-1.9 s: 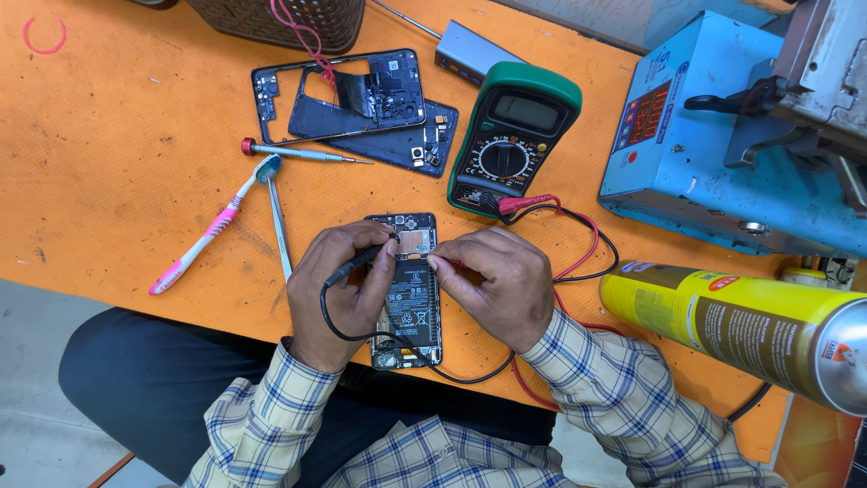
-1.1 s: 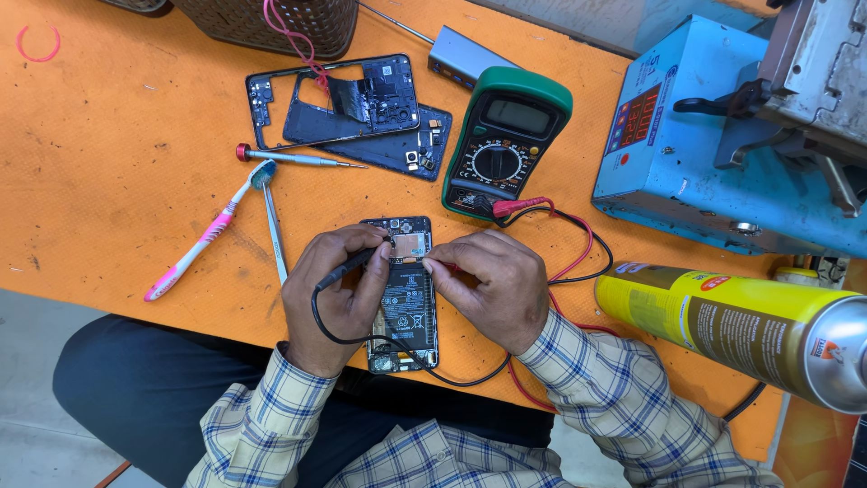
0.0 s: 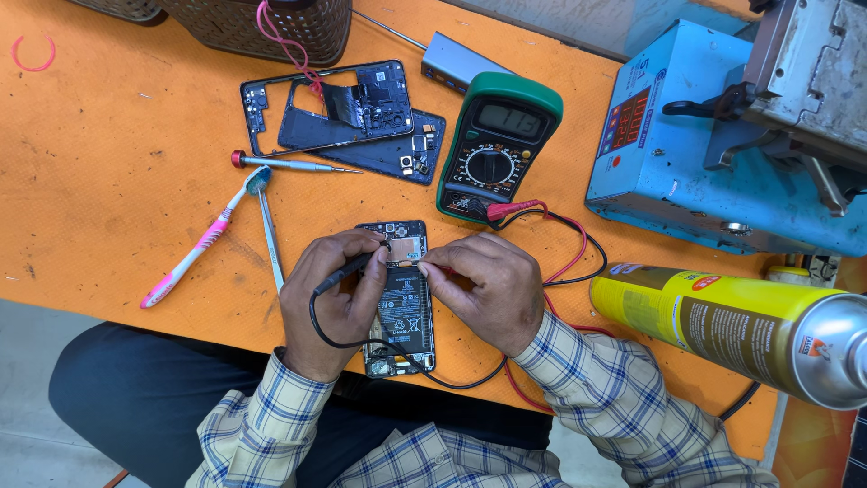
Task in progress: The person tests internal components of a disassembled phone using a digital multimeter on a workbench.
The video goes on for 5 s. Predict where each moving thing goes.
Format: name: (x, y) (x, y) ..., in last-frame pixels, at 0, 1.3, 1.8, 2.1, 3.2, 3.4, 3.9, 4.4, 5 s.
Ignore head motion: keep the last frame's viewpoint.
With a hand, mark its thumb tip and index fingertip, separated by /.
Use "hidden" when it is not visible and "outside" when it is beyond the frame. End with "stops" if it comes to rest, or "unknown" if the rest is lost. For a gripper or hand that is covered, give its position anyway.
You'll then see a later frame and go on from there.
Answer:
black multimeter probe: (345, 270) (346, 269) (346, 269) (348, 270) (348, 269) (348, 269) (349, 269) (348, 272) (313, 295)
left hand: (385, 253)/(372, 244) (384, 252)/(373, 243) (386, 254)/(373, 244) (387, 255)/(374, 246) (386, 253)/(375, 244) (386, 253)/(375, 244) (388, 254)/(374, 244) (386, 256)/(375, 248) (343, 270)/(330, 256)

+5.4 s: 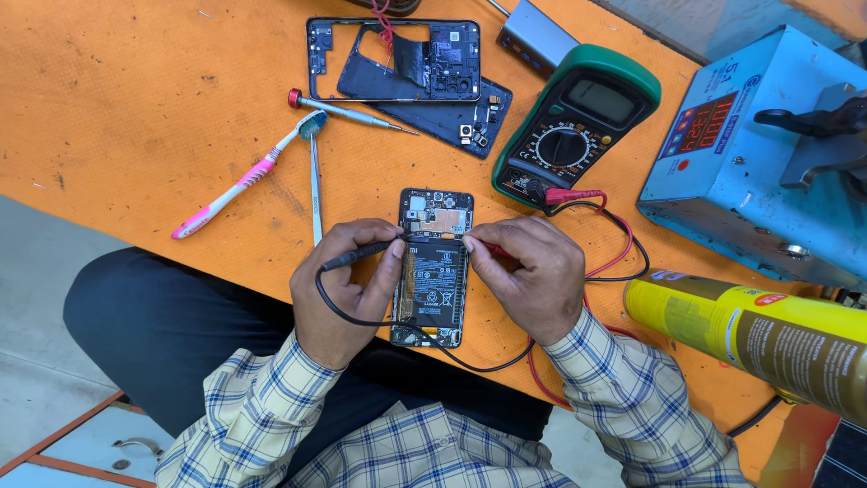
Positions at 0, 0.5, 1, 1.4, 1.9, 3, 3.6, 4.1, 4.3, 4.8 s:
left hand: (397, 246)/(386, 234) (400, 245)/(387, 235) (403, 246)/(389, 235) (403, 246)/(388, 235) (404, 247)/(389, 236) (405, 248)/(389, 238) (405, 244)/(378, 217) (401, 245)/(382, 225) (402, 246)/(386, 228) (406, 247)/(389, 233)

